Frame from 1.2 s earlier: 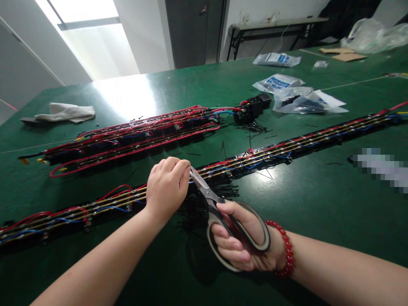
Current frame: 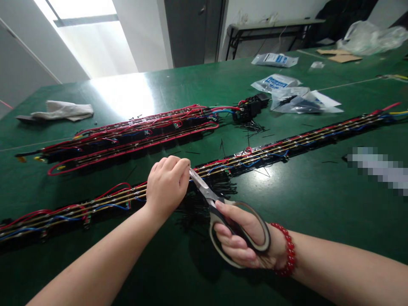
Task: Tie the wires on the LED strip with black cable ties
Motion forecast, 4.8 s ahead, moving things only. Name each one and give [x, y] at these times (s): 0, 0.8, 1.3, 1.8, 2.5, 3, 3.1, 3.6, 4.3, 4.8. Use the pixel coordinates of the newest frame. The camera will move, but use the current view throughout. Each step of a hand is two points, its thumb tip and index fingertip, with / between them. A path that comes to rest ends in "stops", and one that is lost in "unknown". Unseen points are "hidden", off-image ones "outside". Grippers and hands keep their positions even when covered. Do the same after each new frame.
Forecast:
scissors with gray-black handles: [224, 216] [243, 201] [243, 196] [243, 199] [286, 174] [271, 179] [272, 180] [297, 172] [281, 172] [269, 175]
right hand: [214, 202]/[226, 235] [235, 182]/[232, 209] [234, 179]/[237, 204] [233, 180]/[241, 209] [280, 155]/[281, 186] [261, 164]/[268, 187] [260, 165]/[268, 189] [297, 153]/[275, 184] [280, 182]/[290, 176] [268, 183]/[277, 179]

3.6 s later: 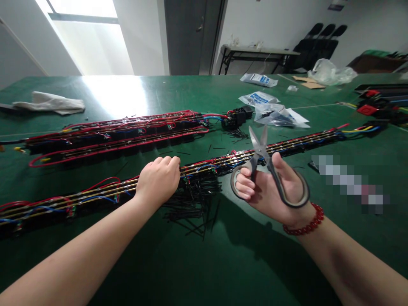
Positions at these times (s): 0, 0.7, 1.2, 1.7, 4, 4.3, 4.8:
scissors with gray-black handles: [268, 167] [259, 172] [250, 175] [243, 174] [286, 173] [283, 171] [282, 171]
right hand: [268, 152]/[251, 177] [258, 181]/[266, 176] [249, 182]/[256, 179] [241, 181]/[253, 179] [278, 177]/[295, 176] [278, 177]/[295, 179] [278, 180]/[298, 180]

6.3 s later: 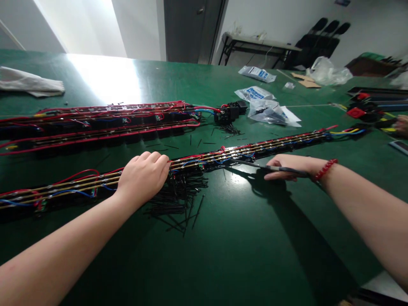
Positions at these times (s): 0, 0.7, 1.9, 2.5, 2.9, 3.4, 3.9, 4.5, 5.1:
scissors with gray-black handles: [268, 170] [272, 174] [268, 183] [214, 183] [208, 181] [213, 179] [205, 180] [207, 180] [216, 182]
left hand: [169, 163]/[164, 165] [168, 165]/[163, 166] [167, 173]/[166, 161] [171, 174]/[167, 161] [171, 175]/[167, 161] [172, 173]/[166, 160] [172, 175]/[166, 161] [176, 176]/[168, 156] outside/[145, 274]
right hand: [262, 180]/[279, 176] [261, 183]/[281, 178] [255, 188]/[275, 183] [209, 188]/[230, 181] [206, 187]/[227, 179] [209, 186]/[229, 177] [204, 186]/[224, 176] [207, 185]/[227, 177] [220, 178]/[222, 178]

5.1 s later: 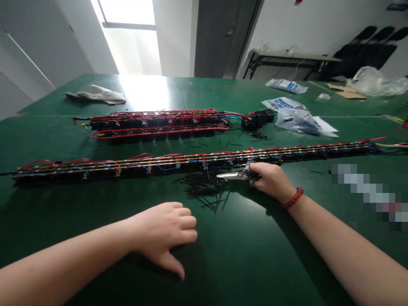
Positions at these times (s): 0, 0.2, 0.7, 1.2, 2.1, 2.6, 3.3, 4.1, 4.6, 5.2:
scissors with gray-black handles: [246, 176] [246, 173] [256, 172] [262, 172] [274, 172] stops
long black LED strip with wires: [205, 162] [205, 162] [205, 162] [205, 162] [208, 160] [207, 161] [206, 161] [216, 159] [217, 154] [217, 154]
left hand: [189, 269]/[187, 235] [193, 247]/[188, 224] [189, 206]/[189, 205] [189, 200]/[197, 182] [191, 208]/[201, 202] [191, 208]/[201, 201] [191, 207]/[201, 202] [191, 207]/[201, 202] [190, 205]/[198, 202] [185, 189]/[186, 190]
right hand: [249, 176]/[250, 176] [251, 175]/[251, 176] [265, 176]/[260, 175] unknown

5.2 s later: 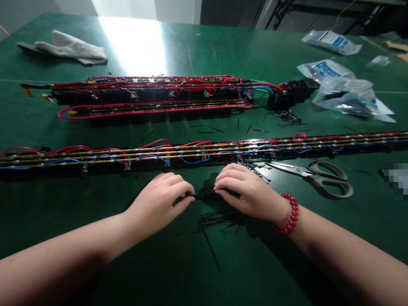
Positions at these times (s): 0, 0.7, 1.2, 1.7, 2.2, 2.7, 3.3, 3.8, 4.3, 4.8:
black cable tie: hidden hidden hidden hidden hidden [204, 192] [190, 192] [193, 197] [204, 196] [199, 204]
left hand: [191, 195]/[193, 195] [193, 200]/[192, 197] [191, 196]/[190, 199] [192, 194]/[189, 198] [194, 201]/[193, 193] [190, 194]/[192, 195] [178, 183]/[179, 190] [182, 193]/[177, 200] [188, 197]/[189, 198] [189, 202]/[194, 203]
right hand: [217, 191]/[216, 193] [215, 193]/[215, 191] [219, 189]/[219, 192] [220, 186]/[218, 188] [219, 188]/[219, 190] [218, 190]/[216, 192] [216, 194]/[214, 192] [218, 189]/[217, 190] [217, 196]/[215, 194] [198, 212]/[200, 208]

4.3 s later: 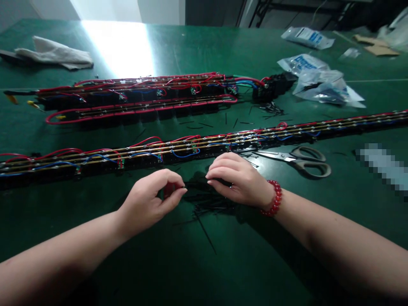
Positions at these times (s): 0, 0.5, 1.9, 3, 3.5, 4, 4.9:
black cable tie: [196, 184] [192, 192] [220, 121] [194, 149] [194, 138] [200, 133] [202, 133]
left hand: [181, 187]/[182, 188] [183, 192]/[188, 193] [187, 189]/[189, 191] [187, 175]/[191, 172] [190, 134]/[191, 143] [192, 135]/[197, 132] [194, 135]/[200, 131]
right hand: [208, 184]/[207, 182] [191, 198]/[193, 195] [225, 128]/[224, 131] [198, 151]/[199, 153] [197, 148]/[197, 150] [203, 135]/[201, 137] [204, 135]/[203, 138]

